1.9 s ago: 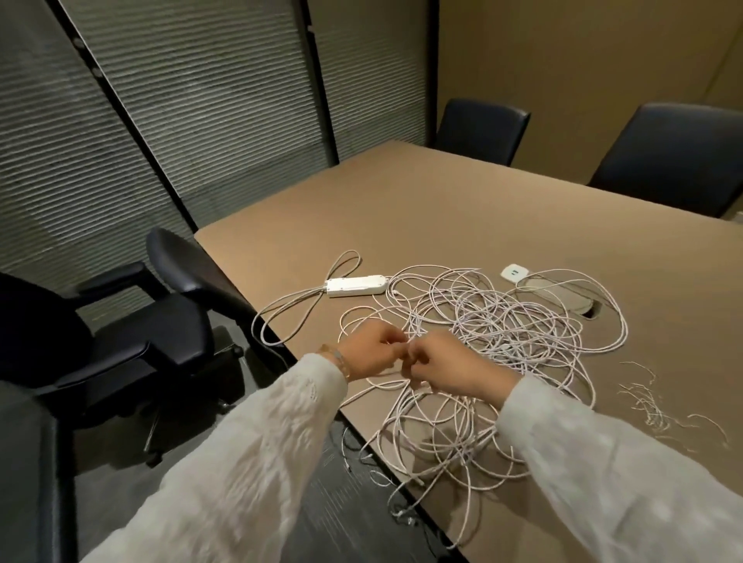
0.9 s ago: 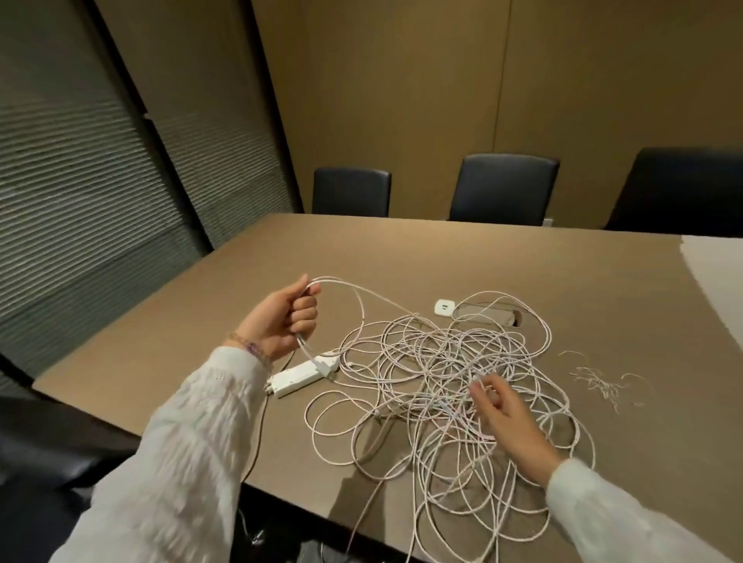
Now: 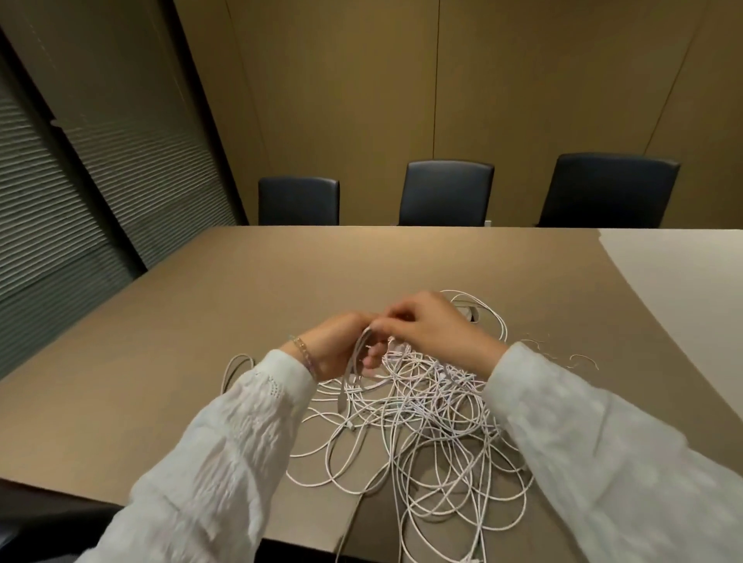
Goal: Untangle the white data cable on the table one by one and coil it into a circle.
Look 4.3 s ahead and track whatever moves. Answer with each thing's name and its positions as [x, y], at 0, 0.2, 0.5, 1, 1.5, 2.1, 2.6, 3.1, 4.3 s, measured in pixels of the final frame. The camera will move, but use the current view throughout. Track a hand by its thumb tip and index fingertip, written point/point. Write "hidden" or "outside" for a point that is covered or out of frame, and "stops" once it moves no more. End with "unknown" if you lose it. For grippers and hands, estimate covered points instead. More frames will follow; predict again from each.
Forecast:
white data cable: [365, 352] [380, 346] [387, 347] [396, 344] [382, 311] [362, 309] [395, 333] [402, 347] [327, 298]
left hand: [388, 327]/[389, 340] [402, 325]/[383, 333] [409, 330]/[393, 337] [406, 329]/[399, 351] [361, 286]/[357, 300] [346, 277]/[335, 297] [404, 302]/[415, 323] [394, 311]/[400, 336] [295, 262]/[298, 277]
right hand: [370, 326]/[378, 334] [396, 316]/[407, 308] [406, 318]/[397, 310] [404, 315]/[420, 334] [424, 346]/[423, 361] [457, 323]/[446, 333] [396, 315]/[409, 307] [413, 319]/[412, 330] [470, 354]/[473, 362]

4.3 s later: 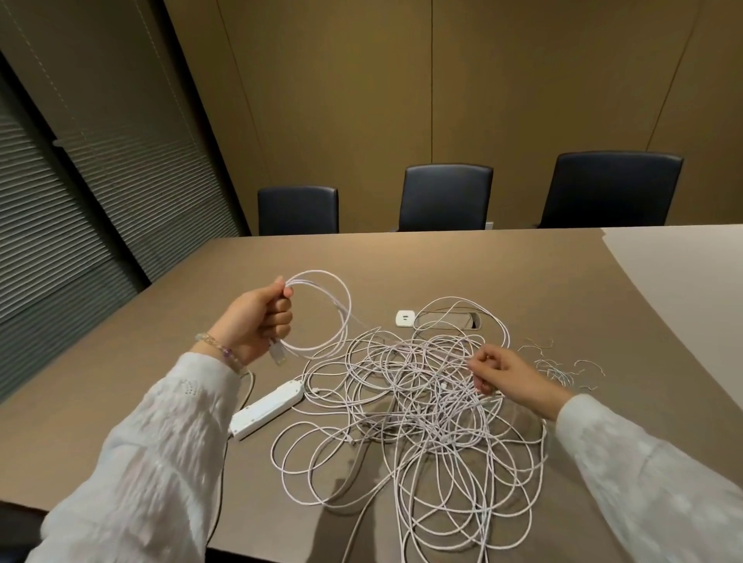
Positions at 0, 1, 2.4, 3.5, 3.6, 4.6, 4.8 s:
white data cable: [317, 313] [345, 343] [394, 347] [386, 380] [383, 371] [313, 316] [342, 329]
left hand: [283, 278]/[285, 293] [329, 294]/[313, 317] [379, 303]/[383, 329] [394, 323]/[374, 347] [380, 307]/[363, 331] [284, 273]/[287, 298] [324, 285]/[319, 309]
right hand: [465, 366]/[469, 373] [449, 300]/[446, 305] [392, 328]/[402, 328] [384, 318]/[388, 339] [386, 324]/[384, 348] [420, 374]/[425, 376] [376, 350]/[374, 353]

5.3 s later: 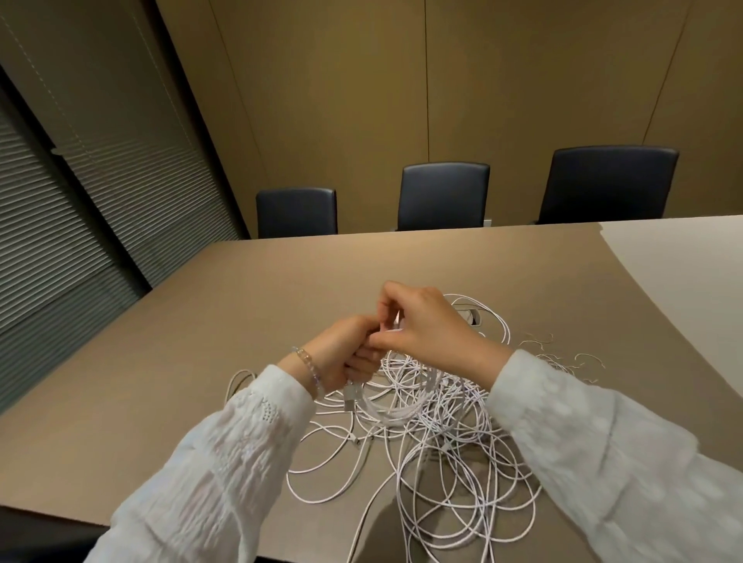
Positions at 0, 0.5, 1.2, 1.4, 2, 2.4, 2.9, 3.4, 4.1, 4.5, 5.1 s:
white data cable: [392, 377] [318, 320] [356, 342] [368, 357] [378, 342] [373, 345] [381, 354] [355, 318] [319, 312] [373, 354] [359, 322]
left hand: [384, 331]/[372, 342] [296, 277]/[274, 296] [344, 300]/[335, 323] [376, 314]/[365, 341] [367, 293]/[358, 319] [359, 295]/[351, 317] [374, 303]/[360, 323] [335, 272]/[333, 293] [293, 274]/[305, 298] [379, 310]/[376, 330] [334, 276]/[318, 295]
right hand: [367, 340]/[381, 320] [456, 348]/[466, 345] [380, 366]/[391, 358] [384, 344]/[393, 338] [394, 302]/[386, 319] [413, 316]/[418, 325] [392, 311]/[398, 302] [416, 318]/[417, 354] [389, 367]/[386, 371] [369, 328]/[377, 316] [434, 329]/[435, 334]

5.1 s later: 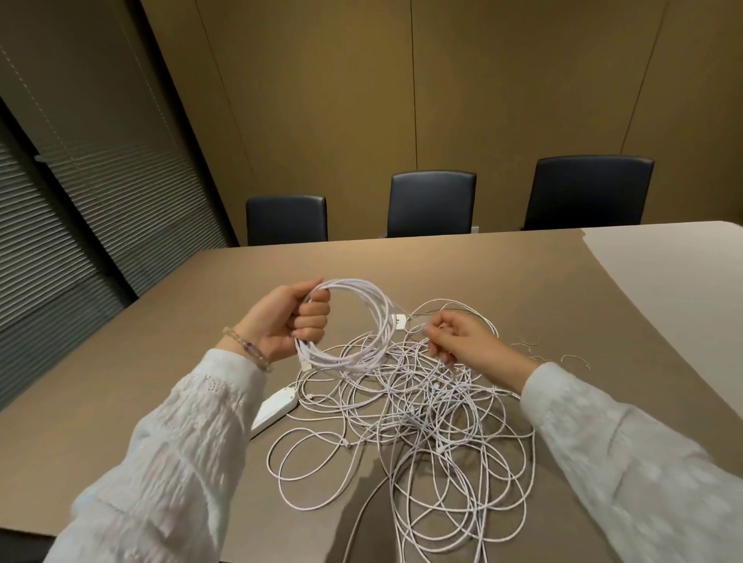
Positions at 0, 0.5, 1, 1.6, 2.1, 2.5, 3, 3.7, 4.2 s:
white data cable: [352, 325] [302, 273] [346, 303] [375, 326] [375, 326] [330, 287] [299, 271] [388, 354] [386, 344]
left hand: [326, 281]/[311, 299] [260, 237]/[259, 256] [327, 259]/[324, 285] [367, 284]/[357, 312] [362, 276]/[359, 297] [306, 244]/[300, 262] [264, 230]/[277, 253] [387, 303]/[375, 319] [387, 294]/[373, 312]
right hand: [424, 331]/[425, 336] [435, 383]/[425, 389] [364, 359]/[365, 360] [404, 287]/[395, 297] [401, 302]/[405, 284] [433, 334]/[434, 354] [430, 349]/[432, 362] [373, 304]/[381, 302] [405, 288]/[406, 290]

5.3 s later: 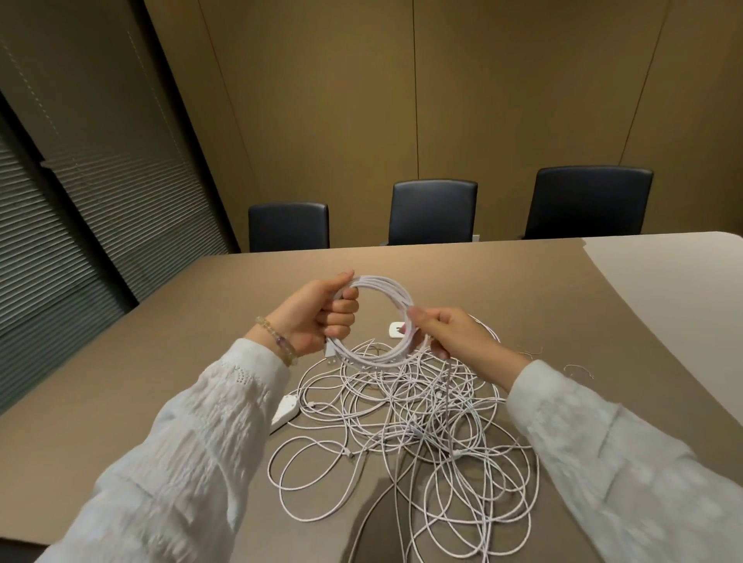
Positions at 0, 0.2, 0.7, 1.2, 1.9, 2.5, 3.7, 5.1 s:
white data cable: [374, 322] [347, 303] [297, 286] [370, 328] [365, 333] [344, 289] [350, 299] [289, 320]
left hand: [352, 273]/[343, 297] [314, 262]/[305, 283] [255, 249]/[266, 271] [377, 295]/[379, 316] [353, 284]/[337, 301] [316, 244]/[308, 265] [351, 260]/[345, 287] [268, 286]/[254, 304]
right hand: [406, 306]/[400, 334] [426, 330]/[420, 356] [436, 379]/[432, 382] [381, 304]/[376, 305] [423, 342]/[433, 342] [437, 347]/[435, 351] [389, 326]/[386, 343] [512, 320]/[510, 330]

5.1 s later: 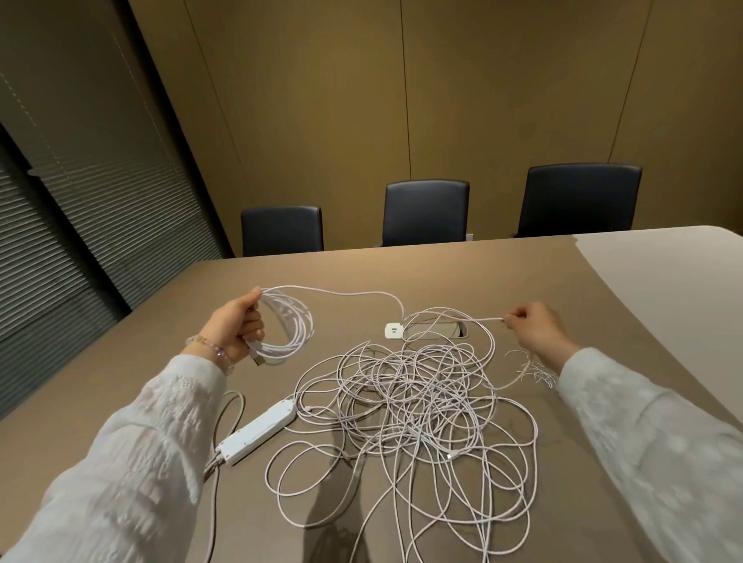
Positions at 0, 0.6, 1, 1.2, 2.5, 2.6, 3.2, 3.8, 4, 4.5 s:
white data cable: [282, 324] [313, 329] [356, 325] [360, 345] [351, 303] [359, 311] [372, 324] [340, 295] [339, 293] [380, 318]
left hand: [260, 290]/[247, 309] [295, 291]/[283, 312] [345, 284]/[331, 303] [350, 295]/[331, 318] [343, 263]/[341, 288] [359, 274]/[357, 297] [364, 280]/[360, 305] [312, 259]/[309, 282] [311, 259]/[308, 283] [381, 277]/[368, 303]
right hand: [505, 318]/[504, 328] [447, 350]/[441, 357] [383, 327]/[382, 326] [408, 308]/[409, 313] [378, 337]/[376, 332] [375, 327]/[380, 321] [388, 339]/[385, 334] [451, 340]/[451, 343] [431, 352]/[430, 355] [392, 312]/[399, 308]

